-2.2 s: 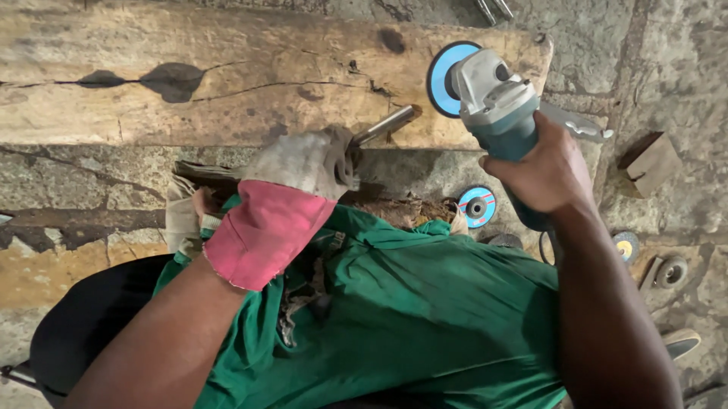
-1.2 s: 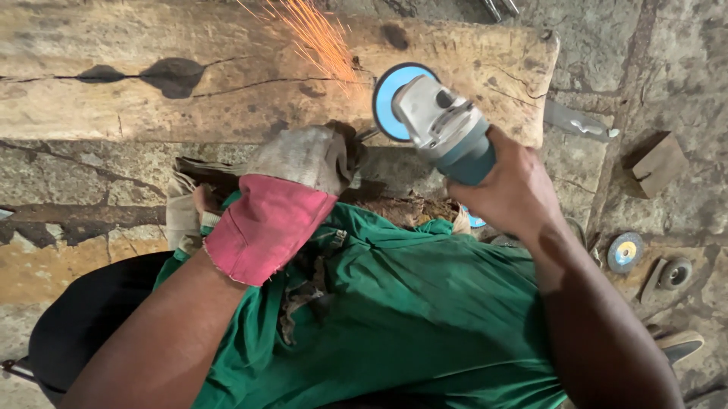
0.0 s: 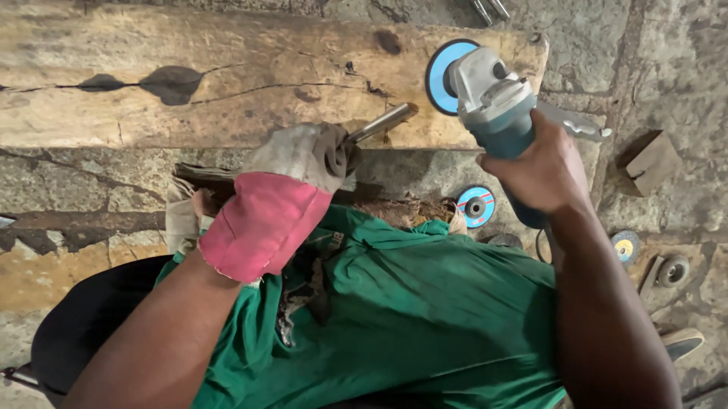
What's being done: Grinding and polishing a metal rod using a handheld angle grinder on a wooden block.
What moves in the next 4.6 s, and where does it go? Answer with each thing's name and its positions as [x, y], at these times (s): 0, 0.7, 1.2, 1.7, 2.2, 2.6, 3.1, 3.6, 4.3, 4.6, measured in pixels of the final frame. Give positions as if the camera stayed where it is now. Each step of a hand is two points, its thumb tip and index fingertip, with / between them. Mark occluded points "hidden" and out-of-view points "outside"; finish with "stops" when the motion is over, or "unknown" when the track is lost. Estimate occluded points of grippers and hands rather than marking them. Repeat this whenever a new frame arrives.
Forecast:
teal angle grinder with blue disc: [500, 120] [461, 138] [474, 130] [453, 142] [499, 125] [481, 129] [462, 140] [502, 123] [446, 141] [464, 132]
left hand: [325, 158]/[316, 132] [328, 156]/[328, 135] [332, 147]/[329, 146] [332, 149]/[324, 137] [335, 153]/[327, 141] [343, 163]/[334, 155] [324, 159]/[325, 131] [326, 158]/[322, 134] [332, 158]/[333, 163] [329, 159]/[329, 152]
right hand: [484, 160]/[510, 125] [457, 181]/[477, 135] [465, 174]/[487, 136] [452, 189]/[474, 145] [480, 167]/[511, 129] [471, 172]/[494, 134] [459, 185]/[476, 138] [484, 166]/[515, 131] [444, 187]/[461, 143] [456, 177]/[475, 134]

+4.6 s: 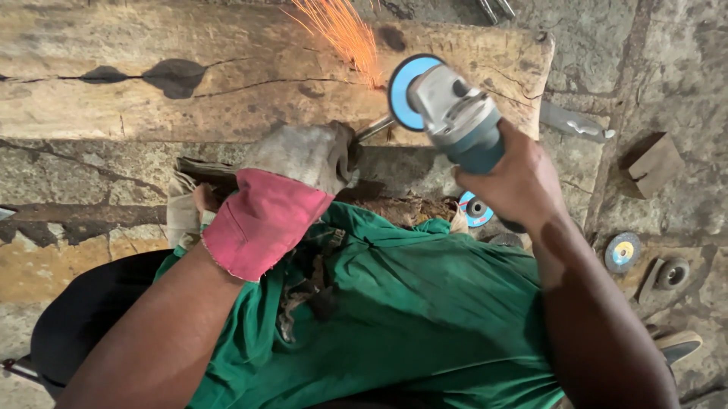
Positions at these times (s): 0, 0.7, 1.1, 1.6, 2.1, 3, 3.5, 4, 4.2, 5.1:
teal angle grinder with blue disc: [469, 131] [484, 121] [461, 139] [515, 113] [503, 149] [485, 140] [487, 137] [484, 138] [480, 138] [494, 131]
shiny metal rod: [367, 133] [368, 129] [376, 131] [367, 127] [363, 121] [355, 113] [364, 104] [366, 102] [361, 98] [357, 118]
left hand: [333, 155]/[333, 148] [327, 158]/[326, 131] [321, 145]/[325, 121] [341, 131]/[331, 137] [341, 132]/[327, 134] [329, 119]/[322, 121] [317, 122]/[312, 123] [297, 138]/[293, 137] [309, 126]/[305, 125] [325, 142]/[319, 128]
right hand: [460, 176]/[479, 133] [474, 165]/[500, 130] [460, 186]/[479, 139] [496, 156]/[525, 119] [494, 188]/[514, 150] [476, 183]/[491, 149] [479, 179]/[491, 141] [478, 180]/[490, 138] [476, 179]/[493, 138] [485, 172]/[504, 132]

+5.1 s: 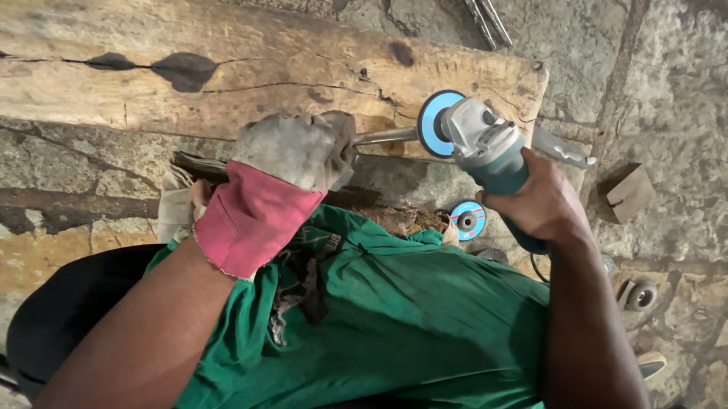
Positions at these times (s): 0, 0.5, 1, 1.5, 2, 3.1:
teal angle grinder with blue disc: [494, 161] [476, 144] [477, 152] [505, 146] [521, 145] [535, 143]
shiny metal rod: [370, 139] [376, 143] [375, 140] [343, 114] [292, 92] [346, 117]
left hand: [337, 158]/[331, 145] [321, 176]/[331, 147] [317, 169]/[335, 142] [324, 125]/[309, 130] [309, 112]/[297, 114] [322, 127]/[326, 91]
right hand: [483, 200]/[503, 163] [466, 187]/[484, 153] [470, 195]/[484, 159] [483, 191]/[502, 161] [493, 183]/[518, 158] [504, 179]/[529, 155]

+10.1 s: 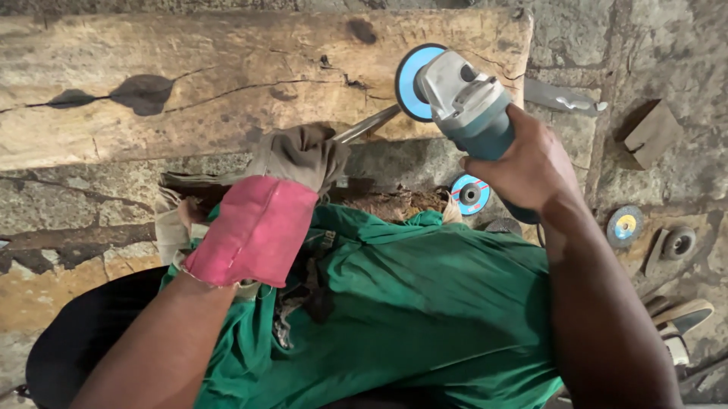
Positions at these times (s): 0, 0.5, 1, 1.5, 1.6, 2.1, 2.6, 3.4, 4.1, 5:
teal angle grinder with blue disc: [477, 118] [464, 123] [431, 137] [433, 138] [432, 136] [468, 114] [475, 113] [440, 134] [454, 125] [470, 114]
right hand: [468, 164]/[489, 121] [459, 167]/[479, 122] [434, 183]/[452, 140] [436, 184]/[458, 134] [435, 183]/[458, 134] [463, 158]/[485, 117] [467, 159]/[485, 120] [442, 181]/[458, 131] [450, 172]/[467, 124] [462, 162]/[480, 119]

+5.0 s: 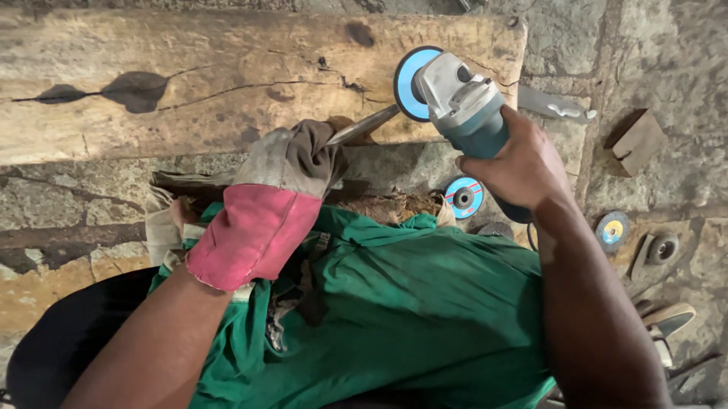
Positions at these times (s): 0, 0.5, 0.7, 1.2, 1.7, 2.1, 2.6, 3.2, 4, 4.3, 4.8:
teal angle grinder with blue disc: [472, 117] [442, 137] [445, 135] [478, 112] [472, 118] [444, 134] [461, 122] [477, 110] [442, 137] [446, 133] [471, 117]
left hand: [320, 139]/[305, 159] [311, 148]/[310, 143] [315, 146]/[310, 148] [320, 139]/[313, 147] [310, 143]/[312, 146] [315, 150]/[313, 144] [309, 140]/[310, 145] [311, 142]/[306, 153] [312, 148]/[308, 149] [315, 145]/[309, 146] [322, 152]/[317, 142]
right hand: [463, 164]/[481, 122] [442, 183]/[458, 132] [443, 180]/[460, 133] [471, 159]/[498, 115] [465, 165]/[485, 128] [441, 182]/[457, 132] [455, 169]/[474, 124] [466, 159]/[490, 120] [440, 184]/[455, 132] [444, 181]/[459, 133] [465, 161]/[493, 120]

